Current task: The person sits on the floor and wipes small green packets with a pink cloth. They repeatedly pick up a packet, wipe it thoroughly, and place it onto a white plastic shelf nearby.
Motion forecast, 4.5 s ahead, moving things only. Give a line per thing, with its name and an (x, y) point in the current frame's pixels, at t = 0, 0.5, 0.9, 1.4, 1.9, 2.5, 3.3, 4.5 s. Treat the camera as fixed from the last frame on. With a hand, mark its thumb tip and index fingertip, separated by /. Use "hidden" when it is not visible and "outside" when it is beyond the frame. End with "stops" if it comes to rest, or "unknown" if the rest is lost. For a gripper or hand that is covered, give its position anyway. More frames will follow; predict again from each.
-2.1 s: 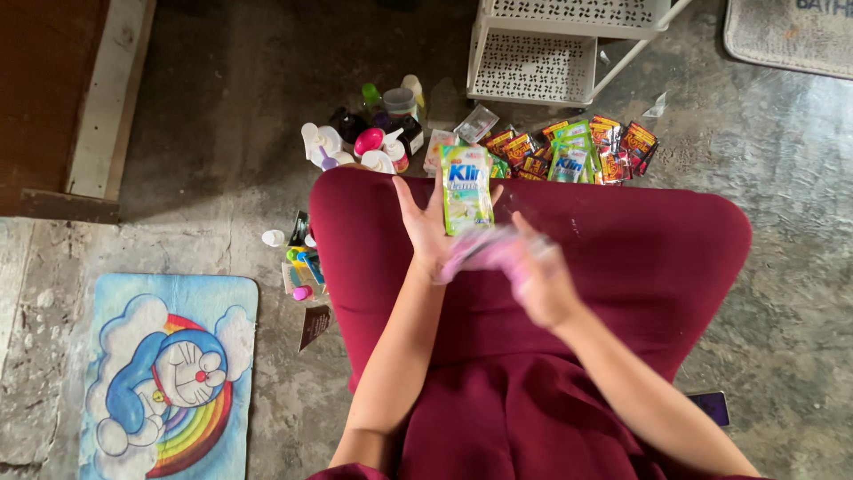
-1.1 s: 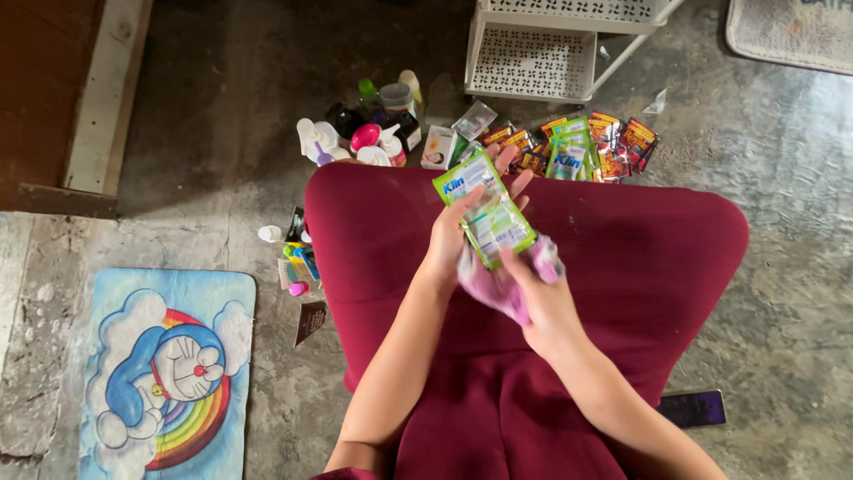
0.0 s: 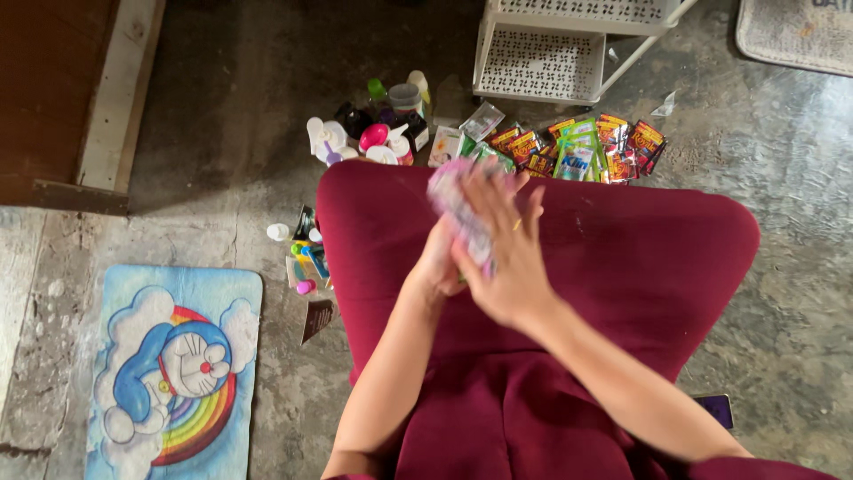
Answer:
pink patterned cloth: (462, 203) (445, 263) (440, 265) (439, 253) (436, 215) (461, 198) (536, 146) (490, 217)
green Klin packet: (464, 204) (452, 203) (456, 198) (437, 197) (493, 196) (468, 238) (490, 234) (473, 268)
left hand: (466, 186)/(497, 165) (425, 188)/(463, 152) (402, 180)/(449, 139) (381, 185)/(435, 144) (421, 185)/(478, 149) (445, 186)/(485, 164) (477, 195)/(516, 202) (462, 194)/(506, 180)
right hand: (455, 242)/(463, 183) (448, 295)/(449, 236) (452, 297)/(445, 246) (445, 286)/(432, 238) (441, 236)/(442, 177) (468, 212)/(468, 152) (527, 165)/(522, 144) (481, 259)/(495, 204)

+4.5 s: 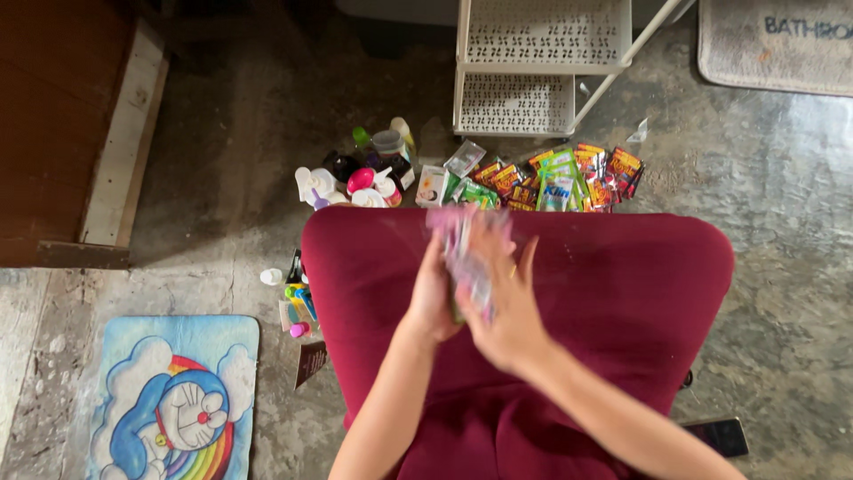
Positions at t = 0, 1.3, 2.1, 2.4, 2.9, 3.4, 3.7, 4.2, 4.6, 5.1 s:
pink patterned cloth: (467, 251) (514, 237) (549, 250) (535, 260) (650, 103) (661, 55) (654, 66) stops
green Klin packet: (456, 300) (469, 264) (432, 244) (484, 228) outside outside outside outside outside outside
left hand: (441, 230)/(483, 215) (423, 220)/(491, 211) (416, 231)/(428, 194) (480, 229)/(443, 186) outside outside outside outside outside outside
right hand: (461, 290)/(470, 238) (505, 253)/(517, 213) (592, 237)/(561, 223) (504, 255)/(508, 233) (680, 73)/(659, 83) (698, 26)/(669, 55) (687, 35)/(661, 56) (681, 35)/(659, 51) stops

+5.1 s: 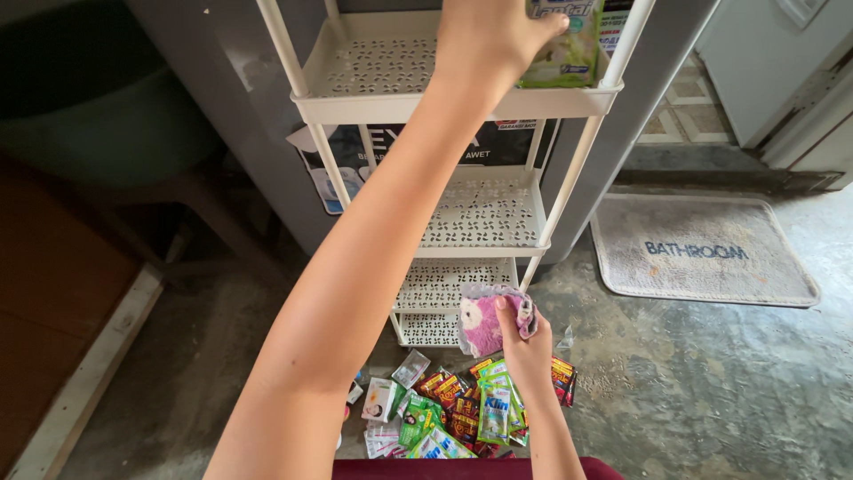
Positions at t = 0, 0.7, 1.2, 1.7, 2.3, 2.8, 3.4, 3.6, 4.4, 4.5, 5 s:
pink patterned cloth: (490, 320) (486, 322) (496, 399) (501, 407) (440, 400) outside outside outside outside outside outside
green Klin packet: (562, 40) (557, 68) hidden hidden hidden hidden hidden hidden hidden hidden hidden
green Klin packet: (494, 413) (494, 413) (494, 413) (502, 380) (378, 447) outside outside outside outside outside outside
left hand: (567, 24)/outside (531, 106)/(505, 74) (452, 403)/(452, 396) (463, 421)/(453, 426) (350, 362)/(397, 351) (269, 468)/(322, 425) (304, 468)/(360, 439) (290, 474)/(345, 439) (299, 479)/(370, 452) outside/(354, 446) outside/(334, 442)
right hand: (500, 302)/(497, 306) (493, 306)/(492, 309) (492, 394)/(498, 374) (503, 397)/(515, 377) (428, 390)/(437, 368) outside outside/(317, 479) outside outside outside outside

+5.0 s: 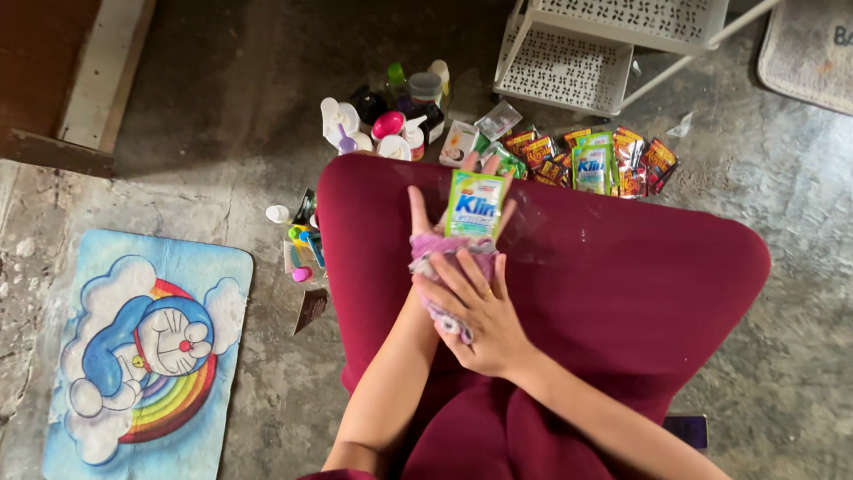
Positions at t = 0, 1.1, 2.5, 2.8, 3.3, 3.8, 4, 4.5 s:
pink patterned cloth: (446, 277) (505, 190) (494, 255) (518, 205) (471, 263) (464, 239) (524, 180) (497, 229)
green Klin packet: (475, 211) (477, 228) (522, 184) (512, 197) (522, 200) (511, 190) (479, 220) (483, 202)
left hand: (406, 186)/(476, 157) (427, 178)/(502, 163) (477, 154)/(535, 132) (487, 161)/(532, 143) (475, 165)/(539, 153) (444, 165)/(520, 154) (432, 165)/(513, 154) (421, 168)/(504, 146)
right hand: (443, 306)/(429, 265) (483, 222)/(482, 178) (505, 262)/(503, 214) (494, 245)/(502, 187) (461, 289)/(456, 233) (459, 266)/(456, 212) (494, 215)/(517, 152) (493, 241)/(509, 177)

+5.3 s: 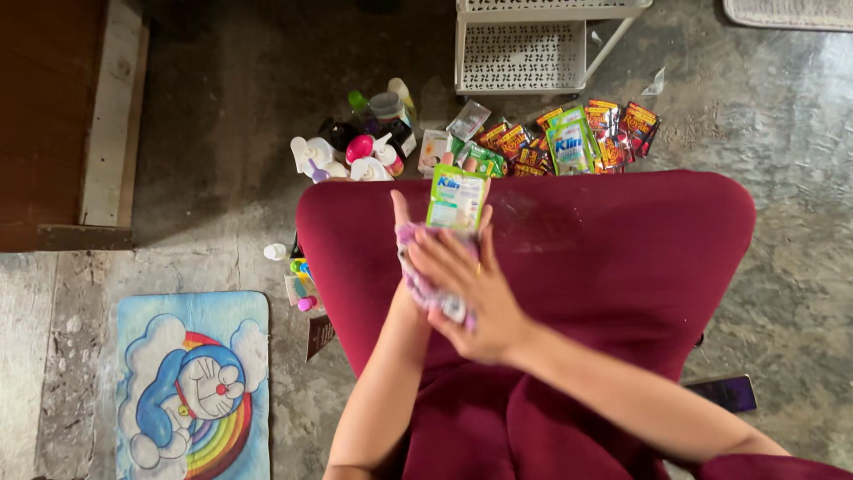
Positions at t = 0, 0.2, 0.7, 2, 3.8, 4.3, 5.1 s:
pink patterned cloth: (433, 271) (466, 177) (479, 193) (540, 206) (675, 9) (588, 158) (592, 140)
green Klin packet: (456, 204) (469, 246) (454, 220) (500, 182) hidden hidden hidden
green Klin packet: (569, 148) (569, 148) (569, 148) (569, 148) (569, 148) (569, 148) (608, 111)
left hand: (390, 187)/(457, 155) (430, 192)/(482, 168) (406, 182)/(470, 159) (492, 168)/(452, 124) unknown
right hand: (428, 297)/(413, 244) (451, 209)/(441, 160) (461, 224)/(461, 170) (519, 210)/(512, 194) outside/(660, 9) (573, 142)/(591, 160) (583, 130)/(603, 139)

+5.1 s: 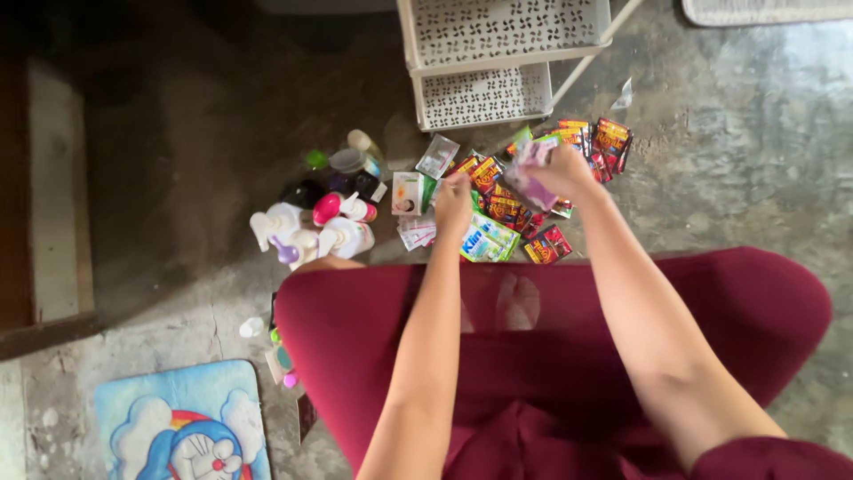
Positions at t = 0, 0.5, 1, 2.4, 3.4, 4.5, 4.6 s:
pink patterned cloth: (533, 176) (522, 247) (423, 297) (418, 352) (452, 295) (515, 347) (554, 287)
green Klin packet: (544, 147) (430, 270) (426, 335) (435, 283) (444, 357) (524, 289) (538, 311)
left hand: (467, 176)/(461, 178) (375, 225)/(422, 180) (398, 257)/(439, 219) (362, 267)/(427, 221) (405, 270)/(455, 227) (473, 281)/(513, 208) (504, 299)/(522, 224)
right hand: (523, 169)/(544, 173) (513, 244)/(505, 220) (419, 335)/(399, 290) (417, 375)/(402, 327) (432, 333)/(432, 273) (522, 328)/(517, 264) (542, 283)/(517, 247)

